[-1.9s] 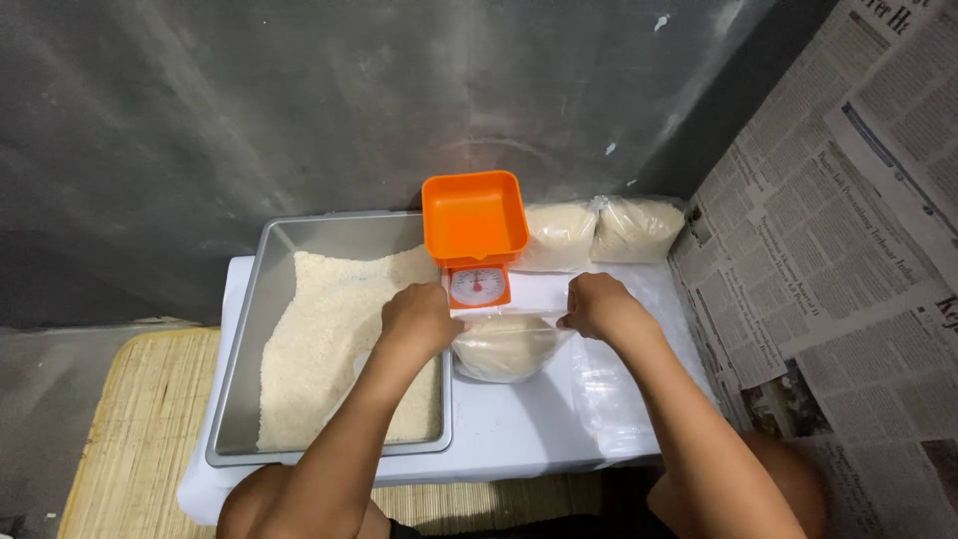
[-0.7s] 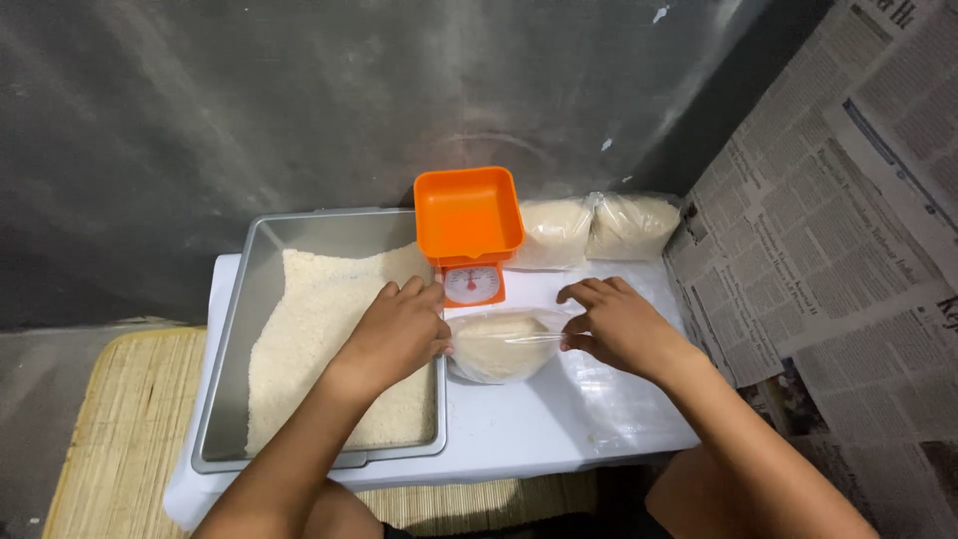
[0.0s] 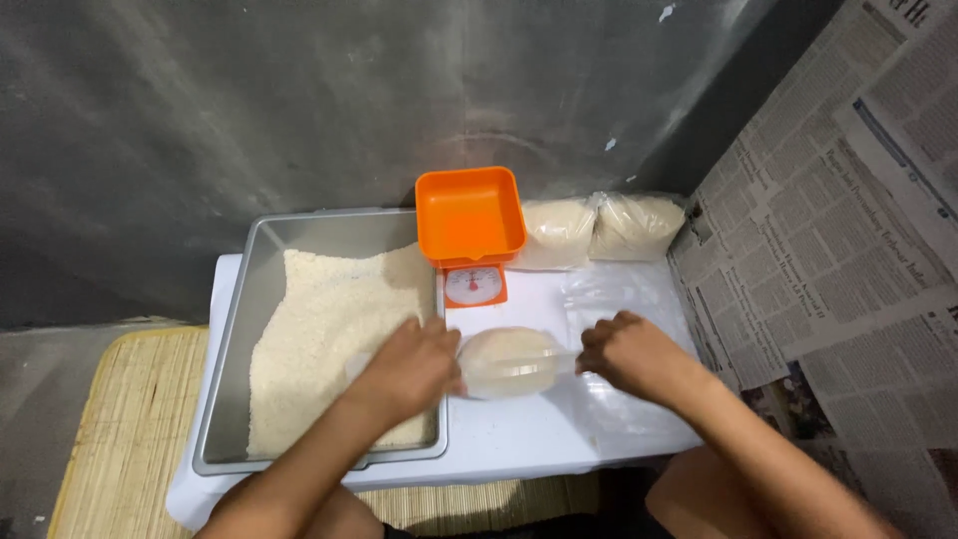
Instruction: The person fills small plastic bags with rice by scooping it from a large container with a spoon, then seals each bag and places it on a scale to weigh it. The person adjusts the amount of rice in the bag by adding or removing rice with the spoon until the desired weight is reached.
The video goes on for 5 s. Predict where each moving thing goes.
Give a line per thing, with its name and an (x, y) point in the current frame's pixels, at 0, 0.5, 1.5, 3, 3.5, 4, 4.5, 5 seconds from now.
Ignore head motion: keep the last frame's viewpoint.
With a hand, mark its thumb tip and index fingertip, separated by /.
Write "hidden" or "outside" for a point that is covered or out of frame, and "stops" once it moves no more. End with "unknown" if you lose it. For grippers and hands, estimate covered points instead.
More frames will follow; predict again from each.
clear bag of rice: (509, 364) (509, 346) (513, 359) (459, 142) (459, 139) (459, 154) (458, 157) (461, 163)
left hand: (459, 390)/(445, 383) (453, 340)/(445, 336) (457, 349)/(447, 345) (376, 56)/(390, 72) (394, 66)/(406, 68) (396, 90)/(406, 88) (397, 115)/(422, 98) (400, 114)/(419, 100)
right hand: (585, 366)/(592, 365) (586, 337)/(593, 336) (587, 334)/(593, 332) (540, 139)/(560, 150) (524, 133)/(528, 141) (510, 157)/(519, 164) (513, 179)/(506, 152) (520, 172)/(518, 163)

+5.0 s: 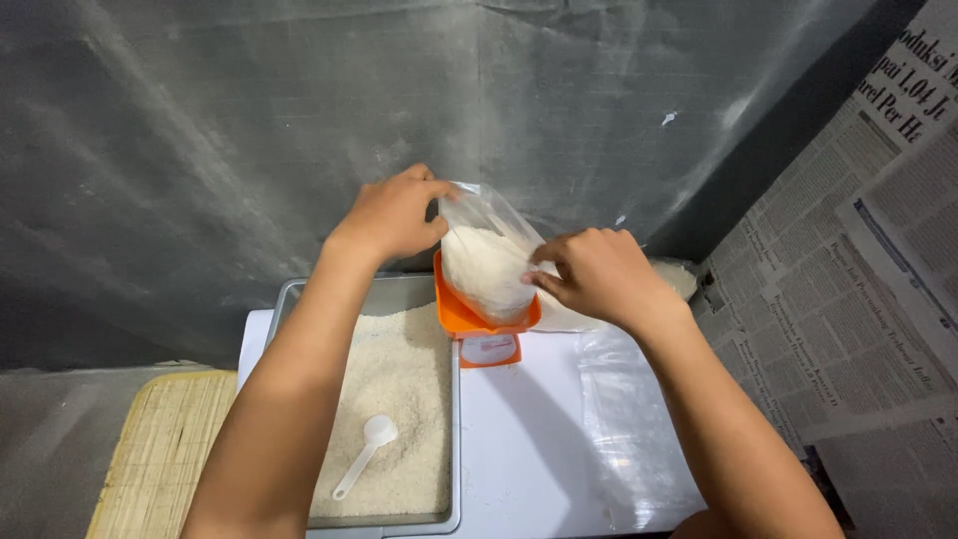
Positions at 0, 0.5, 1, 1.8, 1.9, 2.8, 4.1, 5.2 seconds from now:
clear bag of rice: (488, 265) (500, 250) (539, 436) (529, 446) (528, 439) (544, 473) (542, 466) (532, 459)
left hand: (433, 220)/(450, 203) (410, 179)/(424, 187) (451, 398)/(465, 402) (493, 466)/(459, 392) (486, 454)/(468, 431) (493, 437)/(493, 404) (510, 471)/(512, 438) (497, 409)/(508, 405)
right hand: (545, 277)/(542, 266) (586, 230)/(590, 234) (630, 400)/(634, 404) (573, 422)/(600, 378) (566, 433)/(576, 428) (613, 402)/(628, 406) (573, 485)/(578, 412) (548, 492)/(535, 428)

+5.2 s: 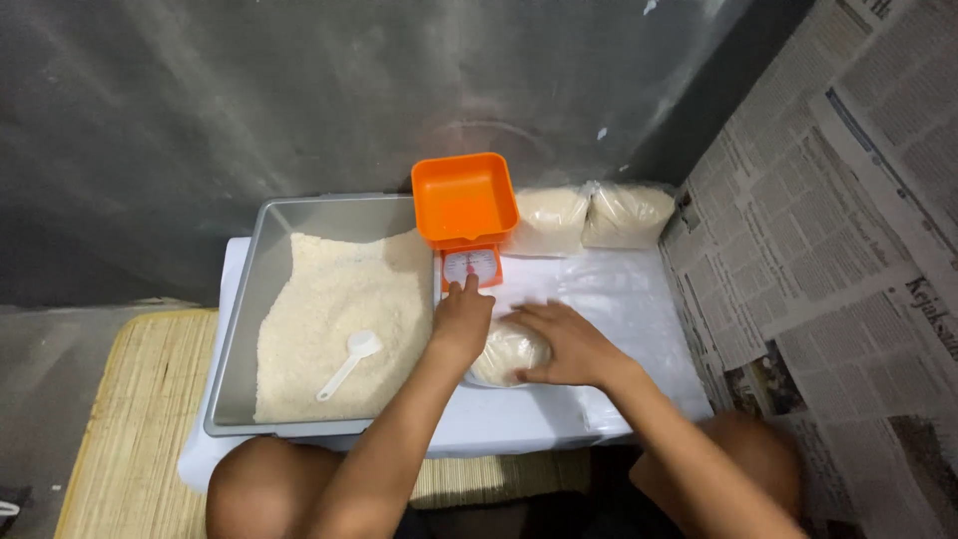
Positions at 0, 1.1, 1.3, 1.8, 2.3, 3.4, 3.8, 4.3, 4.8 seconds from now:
clear bag of rice: (506, 352) (515, 357) (518, 357) (596, 289) (615, 260) (637, 252) stops
left hand: (473, 312)/(484, 310) (516, 394)/(485, 347) (522, 392)/(489, 341) (597, 325)/(560, 286) (630, 284)/(588, 264) (637, 279)/(604, 255) (600, 288)/(581, 270) (597, 304)/(595, 311) (610, 298)/(620, 303)
right hand: (520, 373)/(508, 319) (540, 401)/(530, 332) (549, 394)/(533, 330) (623, 329)/(626, 279) (628, 290)/(665, 249) (635, 266)/(675, 242) (631, 270)/(669, 262) (613, 274)/(636, 295) (619, 265)/(626, 297)

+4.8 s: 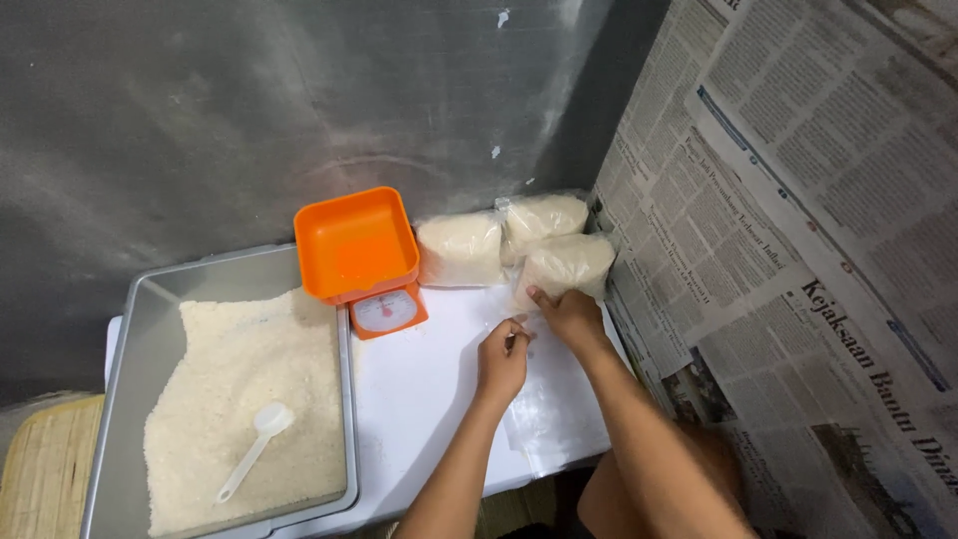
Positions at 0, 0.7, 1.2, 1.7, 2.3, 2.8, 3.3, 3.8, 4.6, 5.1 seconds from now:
empty clear plastic bag: (551, 382) (500, 410) (476, 424) (483, 428) (483, 428) (483, 428) (469, 451) (410, 434) (337, 454) (289, 453)
stack of empty clear plastic bags: (561, 392) (561, 392) (561, 392) (561, 392) (561, 392) (561, 392) (532, 432) (542, 432) (518, 482) (484, 424)
left hand: (524, 334)/(535, 338) (456, 382)/(452, 391) (415, 435)/(400, 438) (460, 306)/(425, 285) (466, 295)/(421, 273) (444, 375)/(418, 354) (418, 420)/(415, 418) (364, 407)/(366, 389) (262, 429)/(267, 423) (201, 432)/(211, 424)
right hand: (536, 292)/(551, 322) (531, 292)/(558, 320) (533, 296)/(559, 321) (478, 287)/(497, 285) (466, 259)/(493, 246) (500, 312)/(498, 307) (544, 356)/(581, 367) (554, 381)/(585, 380) (531, 437)/(549, 406) (489, 375)/(487, 336)

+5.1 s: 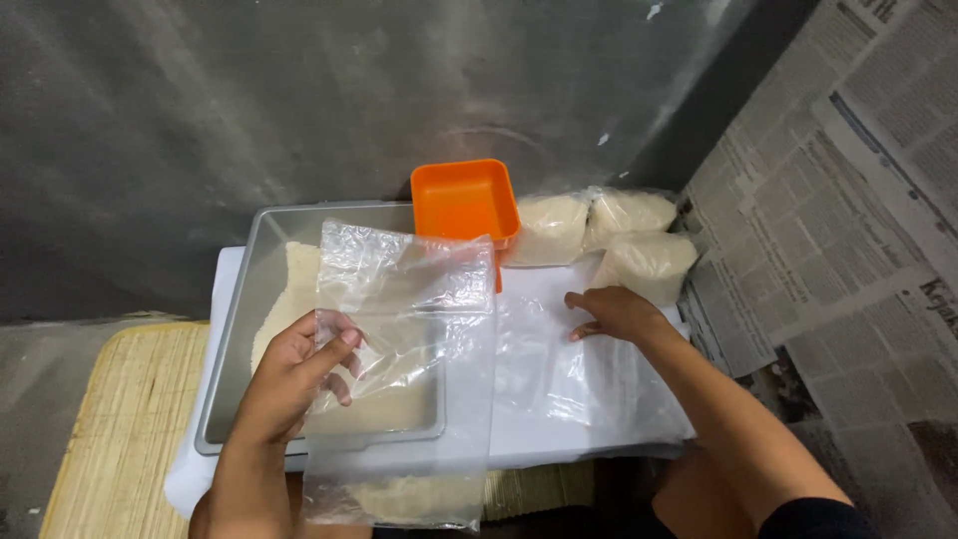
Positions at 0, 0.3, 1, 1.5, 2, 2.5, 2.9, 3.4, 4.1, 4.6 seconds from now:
empty clear plastic bag: (403, 374) (405, 368) (403, 363) (400, 365) (398, 364) (396, 365) (394, 364) (392, 362) (433, 374) (495, 335)
stack of empty clear plastic bags: (584, 371) (583, 375) (570, 389) (582, 376) (579, 384) (562, 383) (558, 378) (611, 375) stops
left hand: (353, 333)/(355, 331) (350, 335)/(356, 331) (357, 330)/(361, 329) (359, 335)/(365, 332) (356, 336)/(360, 331) (354, 337)/(358, 333) (353, 338)/(358, 331) (351, 337)/(353, 330) (414, 346)/(418, 339) (430, 393)/(438, 375)
right hand: (571, 340)/(567, 306) (571, 334)/(576, 320) (576, 334)/(567, 336) (584, 293)/(595, 300) (622, 342)/(636, 317) (623, 346)/(609, 312) (621, 353)/(653, 360) (658, 323)/(671, 321) (534, 292)/(539, 251) (587, 264)/(578, 269)

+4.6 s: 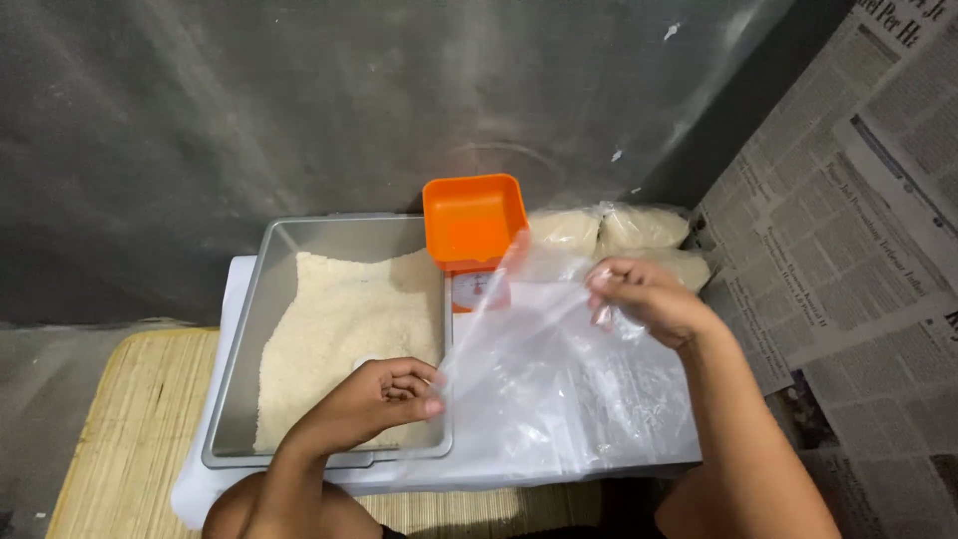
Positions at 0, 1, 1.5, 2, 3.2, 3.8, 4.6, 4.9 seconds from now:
empty clear plastic bag: (501, 352) (535, 310) (476, 377) (487, 369) (468, 375) stops
white plastic scoop spoon: hidden hidden hidden hidden (352, 374) (349, 307) (361, 333) (359, 324)
left hand: (436, 410)/(444, 393) (424, 356)/(437, 338) (430, 343)/(426, 333) (422, 344)/(421, 324) (345, 387)/(335, 393) (337, 324)/(346, 305) (343, 337)/(355, 340) (337, 332)/(353, 331)
right hand: (597, 284)/(587, 289) (649, 269)/(638, 257) (517, 352)/(548, 356) (478, 353)/(484, 335) (455, 352)/(444, 330) (457, 355)/(448, 326) (447, 360)/(440, 329) (447, 361)/(439, 330)

